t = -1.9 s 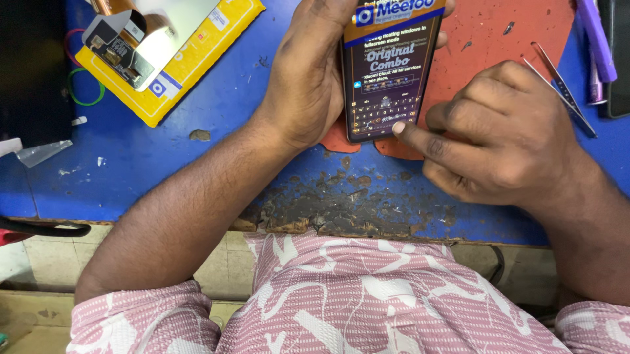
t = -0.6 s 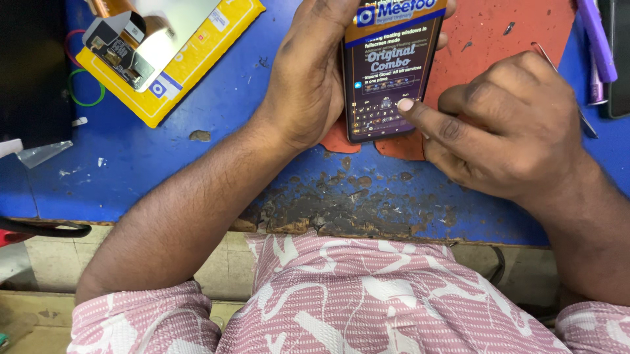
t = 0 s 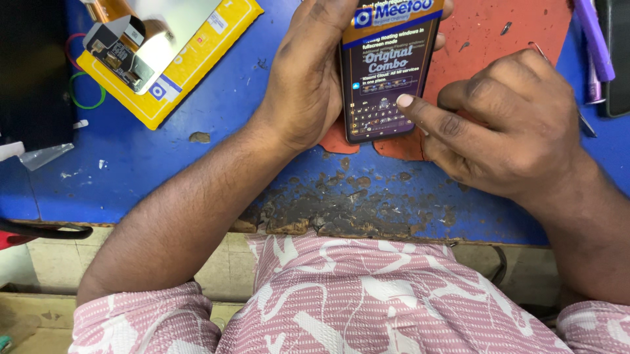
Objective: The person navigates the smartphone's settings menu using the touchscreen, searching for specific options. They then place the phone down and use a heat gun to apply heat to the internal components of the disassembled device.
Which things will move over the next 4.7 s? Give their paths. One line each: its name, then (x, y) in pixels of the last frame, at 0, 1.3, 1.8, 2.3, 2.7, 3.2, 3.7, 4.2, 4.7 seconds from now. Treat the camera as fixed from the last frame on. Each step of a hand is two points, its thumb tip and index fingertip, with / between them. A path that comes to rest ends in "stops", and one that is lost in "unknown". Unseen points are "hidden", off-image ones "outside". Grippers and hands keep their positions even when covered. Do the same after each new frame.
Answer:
smartphone with branded screen film: (388, 61) (389, 62) (399, 58) (402, 57) stops
left hand: outside (383, 64)/outside (385, 76)/outside (373, 22)/(394, 12) outside/(390, 8) outside/(400, 9) (355, 1)/(394, 10) (354, 2)/(390, 2) (354, 7)/(384, 14)
right hand: (431, 116)/(409, 107) (445, 106)/(413, 96) (454, 103)/(420, 89) (450, 106)/(419, 91) (474, 87)/(434, 62) (475, 81)/(439, 59) (478, 84)/(439, 59) (459, 106)/(423, 91) (438, 118)/(412, 112)

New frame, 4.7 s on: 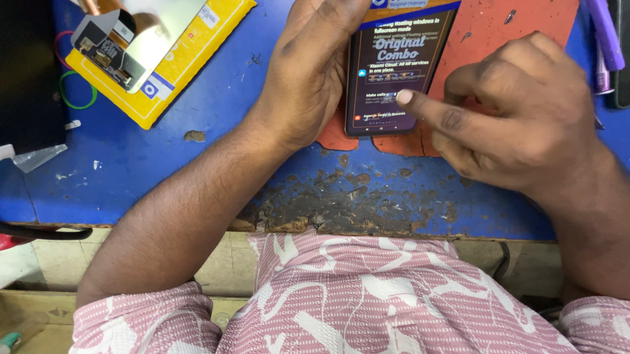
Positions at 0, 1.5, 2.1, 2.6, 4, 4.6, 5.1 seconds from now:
smartphone with branded screen film: (399, 43) (396, 46) (376, 50) (384, 48) stops
left hand: outside/(380, 3) outside/(386, 13) outside/(362, 1) outside outside stops
right hand: (438, 112)/(411, 106) (425, 128)/(407, 119) (427, 129)/(403, 120) (454, 102)/(433, 99) (432, 127)/(418, 121) (451, 112)/(425, 101) (431, 125)/(405, 111)

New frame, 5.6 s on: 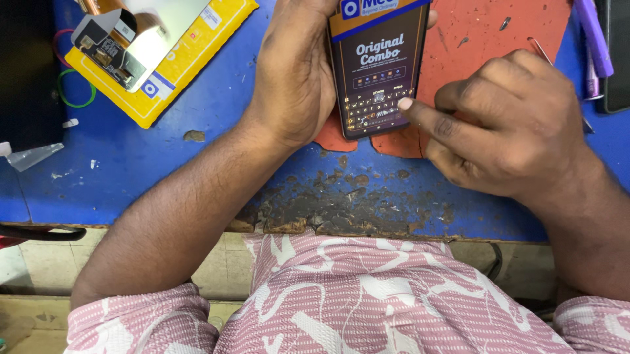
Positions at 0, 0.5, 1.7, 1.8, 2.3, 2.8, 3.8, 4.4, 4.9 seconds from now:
right hand: (431, 122)/(412, 111) (424, 136)/(407, 121) (412, 139)/(401, 128) (404, 140)/(396, 126) (401, 138)/(393, 124) (409, 137)/(395, 122) (419, 127)/(415, 122) (411, 134)/(406, 123) (414, 132)/(401, 119)

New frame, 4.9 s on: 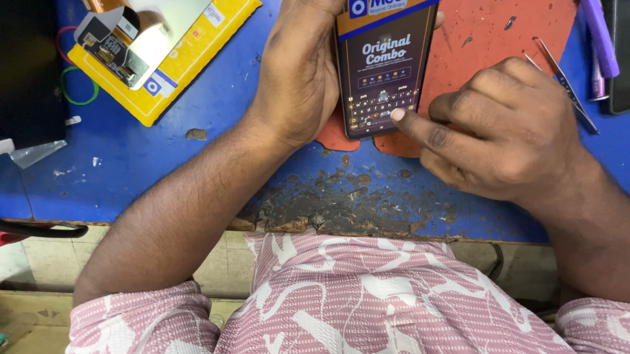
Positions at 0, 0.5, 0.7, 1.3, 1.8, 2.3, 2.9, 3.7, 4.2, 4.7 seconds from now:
left hand: outside outside outside outside outside outside outside outside/(378, 6) outside/(383, 9) (374, 19)/(393, 16)
right hand: (418, 131)/(404, 117) (404, 144)/(381, 122) (405, 141)/(378, 117) (408, 138)/(388, 123) (408, 139)/(393, 123) (407, 139)/(394, 123) (410, 142)/(394, 124) (423, 128)/(402, 110) (421, 126)/(403, 110) (426, 122)/(404, 110)

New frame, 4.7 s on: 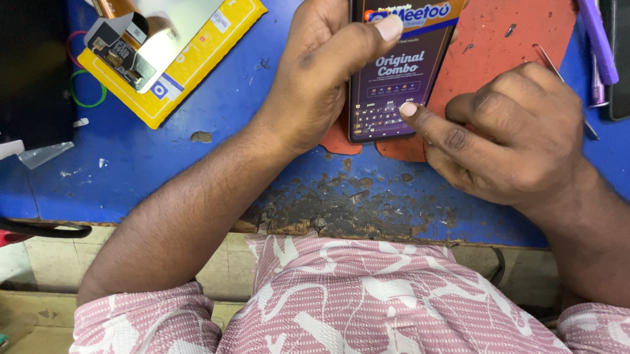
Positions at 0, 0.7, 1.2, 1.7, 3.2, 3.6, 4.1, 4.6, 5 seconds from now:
left hand: (380, 26)/(398, 22) (387, 26)/(404, 19) (369, 26)/(392, 18) (357, 1)/(381, 20) outside/(383, 2) outside outside/(386, 1) outside/(381, 1) (349, 1)/(374, 9)
right hand: (429, 126)/(408, 114) (424, 130)/(407, 118) (427, 129)/(411, 117) (446, 114)/(420, 108) (450, 114)/(413, 106) (450, 114)/(413, 106) (451, 112)/(413, 104) (444, 118)/(413, 109) (461, 103)/(415, 80)

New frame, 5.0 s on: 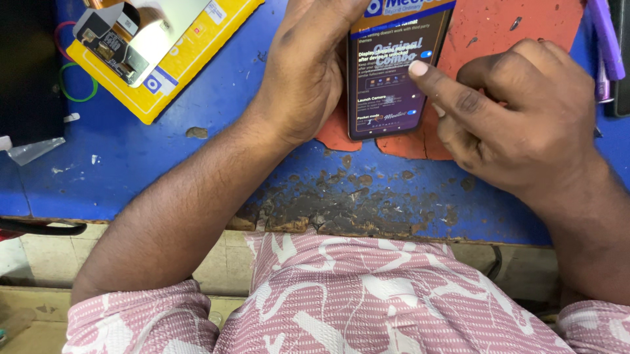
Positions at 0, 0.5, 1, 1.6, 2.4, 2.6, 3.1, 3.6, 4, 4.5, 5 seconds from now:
smartphone with branded screen film: (398, 49) (396, 49) (396, 50) (393, 51) (394, 50) (394, 50) (391, 58) (378, 55) stops
left hand: outside/(374, 0) outside/(358, 37) outside/(357, 32) outside/(372, 16) outside/(365, 25) outside/(369, 12) outside/(416, 1) outside/(406, 2) outside outside/(412, 2) outside/(413, 4)
right hand: (463, 98)/(416, 75) (461, 98)/(416, 74) (463, 106)/(417, 85) (429, 134)/(432, 131) (440, 158)/(409, 143) (440, 158)/(415, 147) (437, 152)/(427, 146) (428, 147)/(436, 148) (433, 149)/(429, 147) (432, 149)/(427, 146) (427, 149)/(411, 138)

